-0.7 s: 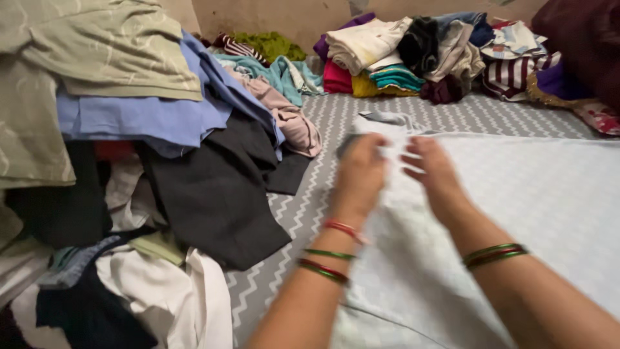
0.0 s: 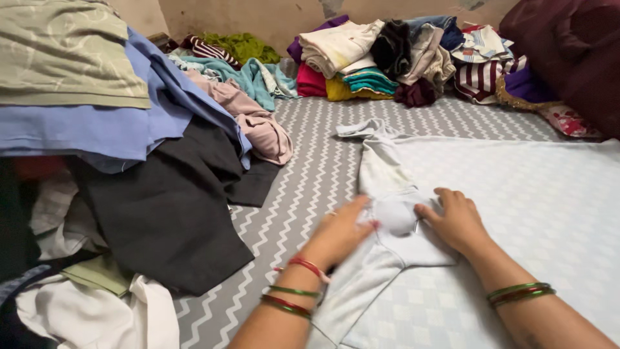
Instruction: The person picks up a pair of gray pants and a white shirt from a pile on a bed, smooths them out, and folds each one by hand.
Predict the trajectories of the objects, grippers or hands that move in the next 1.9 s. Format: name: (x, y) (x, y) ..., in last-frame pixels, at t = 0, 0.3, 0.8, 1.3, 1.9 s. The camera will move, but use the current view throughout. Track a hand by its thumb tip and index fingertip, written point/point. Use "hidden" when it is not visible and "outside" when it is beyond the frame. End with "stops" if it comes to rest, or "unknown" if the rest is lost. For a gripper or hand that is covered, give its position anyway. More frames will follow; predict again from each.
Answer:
white collared shirt: (475, 247) (479, 252) (476, 245) (428, 239) (448, 256)
left hand: (373, 225)/(361, 198) (392, 236)/(377, 192) (380, 210)/(361, 176) (262, 200)/(256, 190) (285, 258)/(273, 243)
right hand: (418, 207)/(436, 190) (427, 206)/(440, 215) (391, 164)/(372, 169) (367, 214)/(372, 202) (378, 263)/(375, 233)

